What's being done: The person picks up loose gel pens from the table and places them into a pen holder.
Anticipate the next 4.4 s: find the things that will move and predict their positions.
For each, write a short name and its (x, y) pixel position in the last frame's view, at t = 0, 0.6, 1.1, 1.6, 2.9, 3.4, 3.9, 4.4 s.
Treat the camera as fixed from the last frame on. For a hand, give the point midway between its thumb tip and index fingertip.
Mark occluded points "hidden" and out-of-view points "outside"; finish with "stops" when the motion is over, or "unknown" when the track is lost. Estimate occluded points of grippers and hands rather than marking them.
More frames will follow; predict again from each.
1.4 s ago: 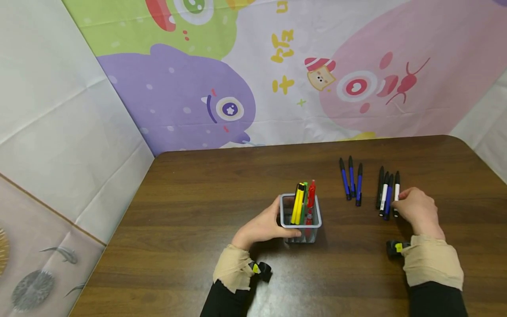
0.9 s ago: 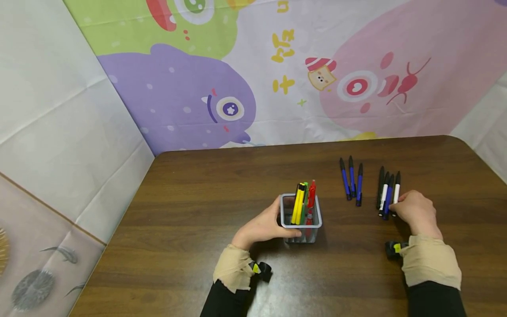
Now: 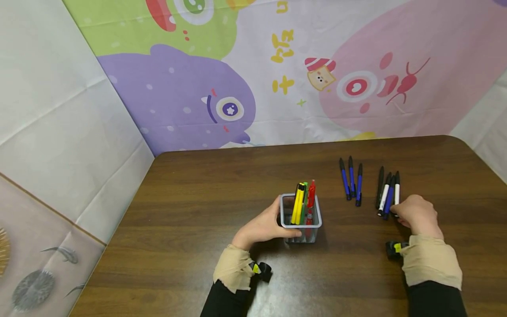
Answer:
white gel pen with black ends: (397, 193) (398, 194) (402, 190) (411, 181) (403, 170) (398, 173) (384, 171) (366, 172)
right hand: (386, 212) (387, 212) (393, 206) (409, 186) (410, 165) (406, 154) (392, 148) (379, 148)

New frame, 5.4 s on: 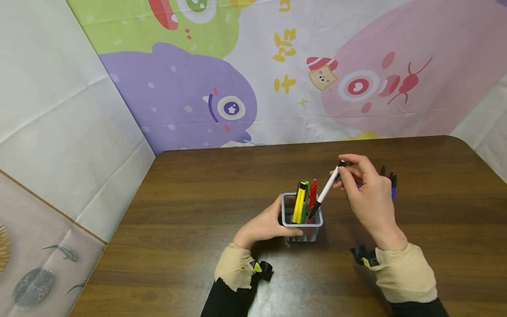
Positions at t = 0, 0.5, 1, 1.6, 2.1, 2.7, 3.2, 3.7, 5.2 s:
white gel pen with black ends: (327, 188) (317, 200) (313, 208) (309, 210) stops
right hand: (333, 162) (318, 174) (309, 181) (305, 186) (303, 185) (301, 184) (303, 182) (336, 172) (379, 202)

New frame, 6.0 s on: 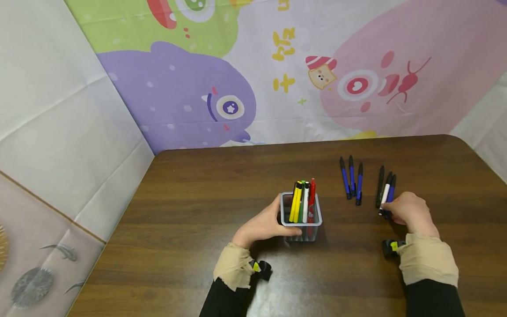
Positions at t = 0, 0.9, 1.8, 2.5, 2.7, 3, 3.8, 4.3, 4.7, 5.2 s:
blue gel pen: (391, 195) (397, 187) (398, 178) (377, 174) (373, 175) (366, 176) (338, 183) (327, 191) (319, 200) (316, 203)
right hand: (378, 208) (393, 193) (403, 165) (384, 155) (382, 154) (378, 154) (347, 158) (330, 166) (320, 174) (314, 178)

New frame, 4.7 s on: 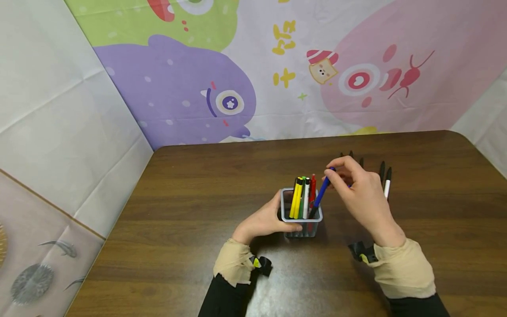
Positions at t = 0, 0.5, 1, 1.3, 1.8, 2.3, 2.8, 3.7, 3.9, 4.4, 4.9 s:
blue gel pen: (320, 196) (317, 199) (315, 204) (313, 205) stops
right hand: (321, 170) (315, 175) (313, 178) (310, 181) (307, 181) (306, 180) (309, 176) (353, 168) (361, 173) (370, 185) (374, 203)

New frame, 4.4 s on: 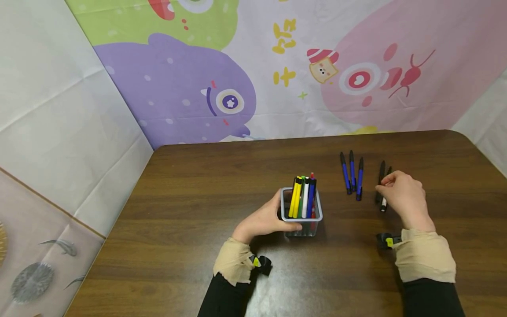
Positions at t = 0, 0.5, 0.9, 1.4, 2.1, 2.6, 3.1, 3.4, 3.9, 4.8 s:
white gel pen with black ends: (385, 198) (385, 198) (386, 188) (388, 189) (396, 182) (403, 175) (399, 173) (391, 166) (374, 166) (327, 180)
right hand: (370, 184) (374, 202) (374, 208) (376, 208) (397, 192) (409, 168) (412, 152) (404, 146) (393, 144) (340, 157)

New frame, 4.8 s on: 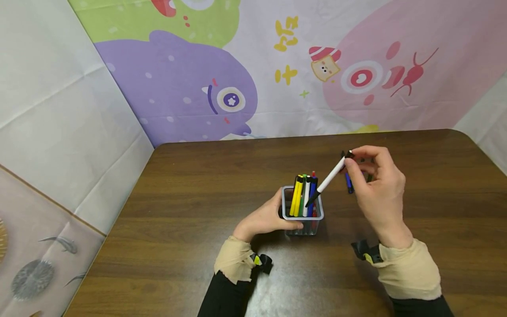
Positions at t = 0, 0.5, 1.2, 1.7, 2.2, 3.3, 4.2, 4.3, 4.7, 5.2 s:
white gel pen with black ends: (329, 179) (303, 195) (293, 205) stops
right hand: (342, 156) (309, 174) (291, 186) (290, 182) (292, 181) (344, 171) (355, 190) (356, 191) (359, 195) (366, 196)

